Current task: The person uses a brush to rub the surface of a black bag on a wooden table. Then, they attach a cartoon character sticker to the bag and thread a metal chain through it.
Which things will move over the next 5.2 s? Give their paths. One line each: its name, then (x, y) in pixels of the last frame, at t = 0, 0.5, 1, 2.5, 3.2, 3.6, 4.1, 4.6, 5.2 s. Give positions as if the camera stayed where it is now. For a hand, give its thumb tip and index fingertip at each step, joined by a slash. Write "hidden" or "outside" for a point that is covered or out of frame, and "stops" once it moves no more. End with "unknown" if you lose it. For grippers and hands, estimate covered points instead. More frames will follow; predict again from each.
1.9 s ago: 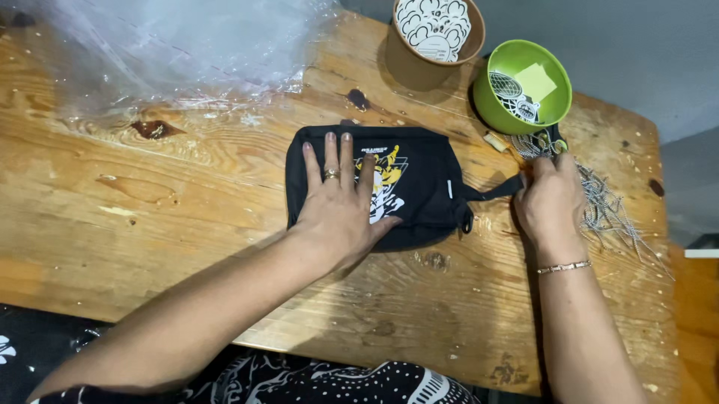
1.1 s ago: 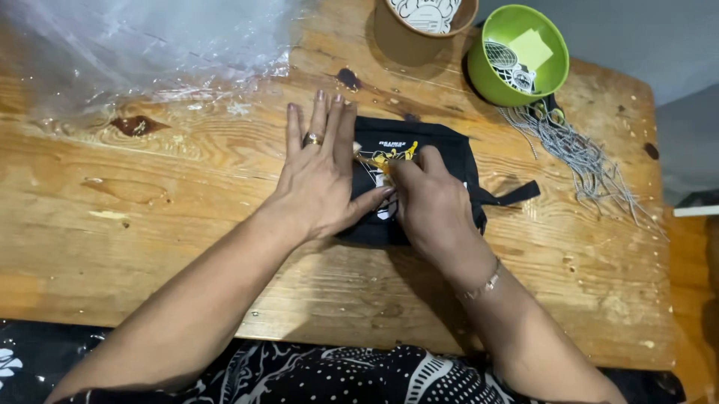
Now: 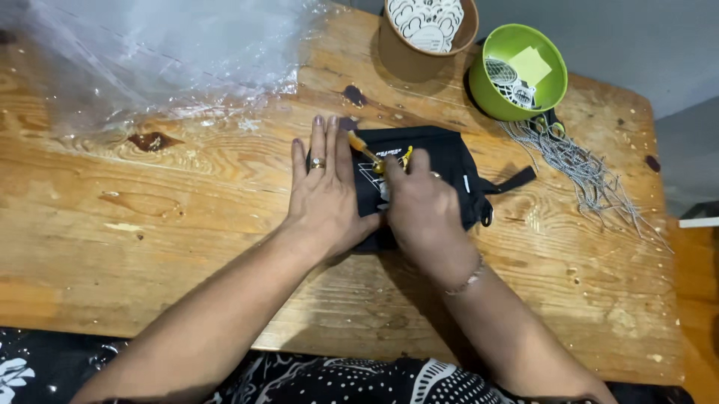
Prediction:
black printed pouch bag: (388, 187) (386, 187) (393, 189) (398, 180) (414, 196) stops
orange toothbrush: (373, 157) (372, 160) (388, 183) (480, 192) (508, 177) (395, 186) (442, 203) (513, 162) (471, 159)
left hand: (384, 223)/(343, 131) (387, 223)/(343, 141) (398, 220)/(341, 147) (364, 194)/(357, 146) (378, 203)/(365, 139) (397, 194)/(361, 129) (413, 203)/(372, 138) (410, 205)/(363, 142) (407, 205)/(362, 136)
right hand: (380, 222)/(392, 165) (391, 214)/(385, 165) (429, 230)/(400, 194) (500, 231)/(488, 209) (503, 183)/(521, 175) (434, 226)/(405, 197) (475, 222)/(451, 212) (525, 190)/(519, 169) (485, 203)/(461, 146)

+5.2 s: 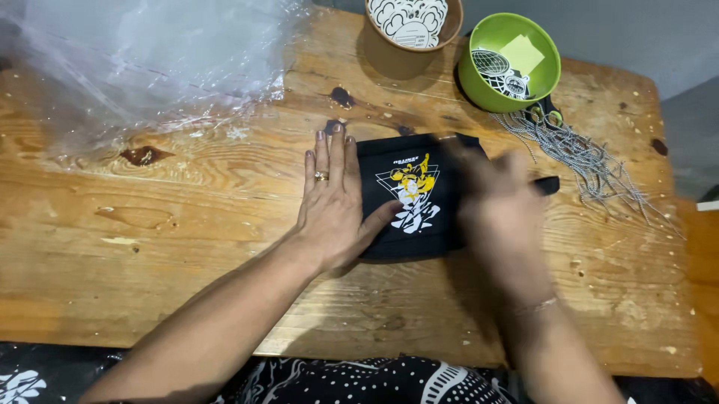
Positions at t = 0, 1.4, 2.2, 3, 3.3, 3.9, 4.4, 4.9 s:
orange toothbrush: (463, 155) (483, 174) (480, 165) (407, 212) (452, 238) (386, 232) (379, 192) (385, 173)
left hand: (400, 205)/(351, 138) (405, 226)/(357, 142) (389, 200)/(362, 134) (379, 189)/(352, 126) (382, 187)/(354, 126) (383, 186)/(357, 126) (387, 193)/(357, 127) (388, 194)/(349, 126)
right hand: (480, 199)/(453, 143) (516, 211)/(484, 183) (500, 193)/(489, 174) (434, 219)/(412, 209) (494, 241)/(466, 236) (415, 230)/(397, 228) (402, 213)/(381, 198) (414, 202)/(395, 173)

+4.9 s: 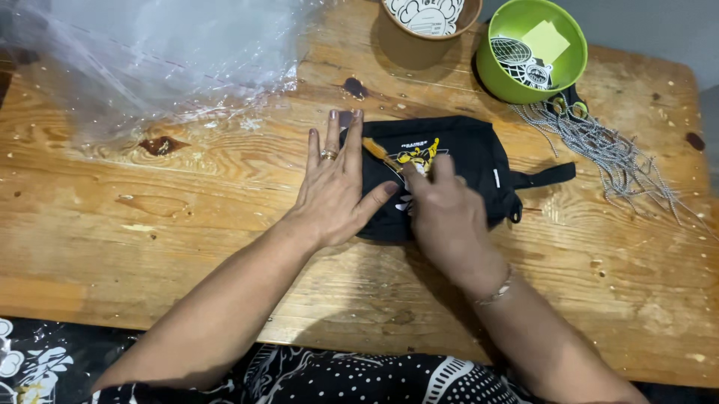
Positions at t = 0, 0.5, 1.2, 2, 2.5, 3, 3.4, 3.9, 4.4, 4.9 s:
black printed pouch bag: (421, 178) (418, 180) (420, 183) (416, 181) (400, 161) (379, 167) (384, 194) (389, 196) (384, 198) (381, 196)
orange toothbrush: (394, 165) (398, 150) (518, 146) (410, 158) (418, 217) (462, 184) (433, 175) (481, 163) (424, 132) (422, 132)
left hand: (397, 186)/(358, 116) (400, 188)/(358, 117) (398, 201)/(362, 121) (396, 211)/(357, 121) (411, 210)/(399, 153) (394, 226)/(369, 169) (409, 231)/(376, 199) (411, 225)/(391, 161) (411, 226)/(401, 163) (412, 228)/(401, 163)
right hand: (424, 195)/(405, 165) (425, 182)/(410, 155) (533, 175)/(522, 163) (436, 211)/(420, 176) (438, 250)/(432, 221) (476, 205)/(466, 198) (451, 209)/(437, 179) (501, 188)/(496, 180) (449, 150)/(436, 132) (446, 144)/(431, 135)

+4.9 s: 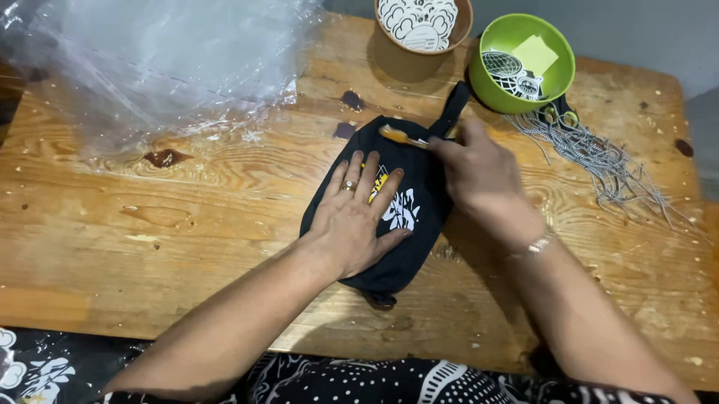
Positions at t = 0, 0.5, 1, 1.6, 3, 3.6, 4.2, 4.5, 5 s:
black printed pouch bag: (380, 205) (393, 204) (395, 200) (398, 199) (400, 201) (410, 197) (436, 183) (440, 186) (434, 184)
orange toothbrush: (418, 143) (464, 185) (449, 239) (390, 253) (437, 199) (478, 156) (446, 215) (419, 207) (402, 195)
left hand: (410, 235)/(398, 173) (422, 241)/(381, 164) (388, 205)/(391, 165) (383, 200)/(392, 163) (388, 201)/(381, 157) (377, 179)/(371, 148) (341, 153)/(354, 133) (400, 213)/(375, 155) (397, 225)/(361, 158)
right hand: (441, 153)/(427, 145) (488, 198)/(481, 187) (471, 250)/(464, 243) (417, 257)/(401, 248) (470, 208)/(454, 194) (445, 191)/(458, 169) (460, 234)/(455, 214) (445, 234)/(432, 201) (441, 233)/(410, 194)

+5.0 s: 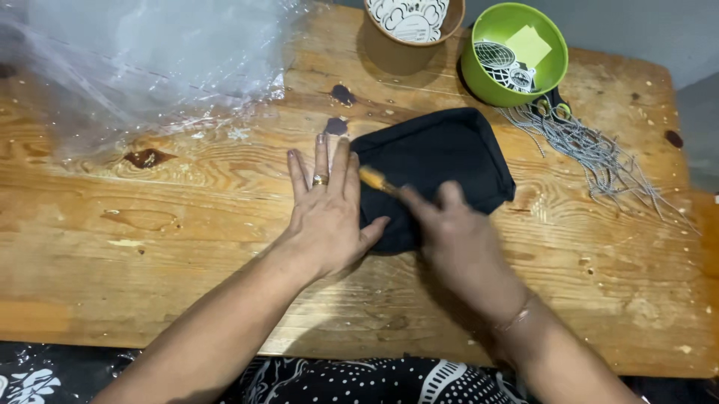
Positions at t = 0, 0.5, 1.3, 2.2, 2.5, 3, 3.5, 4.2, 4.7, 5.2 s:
black printed pouch bag: (427, 180) (411, 180) (407, 172) stops
orange toothbrush: (394, 191) (418, 149) (403, 204) (439, 228) (430, 244) (441, 234) (495, 191) (379, 190) (391, 144) (426, 122)
left hand: (390, 221)/(352, 153) (387, 222)/(346, 160) (398, 221)/(358, 144) (397, 234)/(359, 156) (402, 247)/(358, 154) (396, 270)/(358, 152) (399, 266)/(356, 152) (397, 239)/(333, 131) stops
right hand: (435, 229)/(403, 190) (450, 180)/(419, 146) (436, 245)/(416, 207) (460, 257)/(447, 232) (466, 281)/(442, 247) (470, 264)/(452, 239) (508, 209)/(504, 195) (420, 223)/(390, 185) (420, 173)/(399, 144) (454, 149)/(437, 131)

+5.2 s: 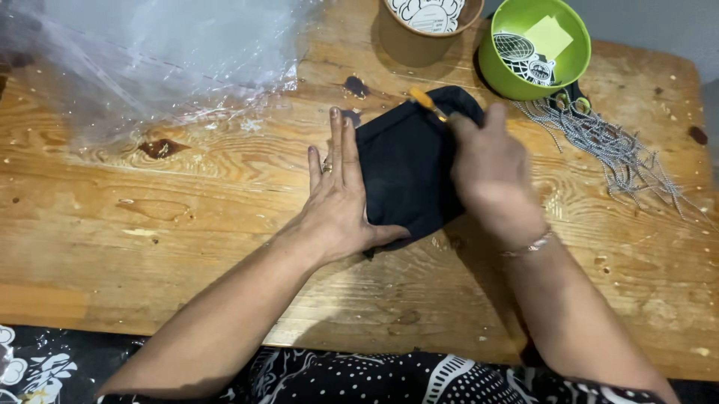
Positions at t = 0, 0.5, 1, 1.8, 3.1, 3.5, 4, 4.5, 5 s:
orange toothbrush: (440, 114) (425, 131) (388, 151) (445, 216) (417, 139) (398, 134) (431, 119) (461, 108) (495, 98)
left hand: (410, 239)/(347, 120) (408, 237)/(354, 123) (412, 238)/(343, 117) (403, 250)/(381, 147) (403, 250)/(366, 144) (404, 250)/(364, 145) (404, 252)/(365, 147) (405, 251)/(368, 145) (411, 246)/(372, 147)
right hand: (469, 143)/(451, 124) (454, 169)/(429, 133) (422, 179)/(401, 151) (477, 242)/(453, 216) (455, 167)/(425, 139) (430, 159)/(413, 133) (463, 149)/(437, 122) (476, 129)/(474, 115) (512, 124)/(512, 115)

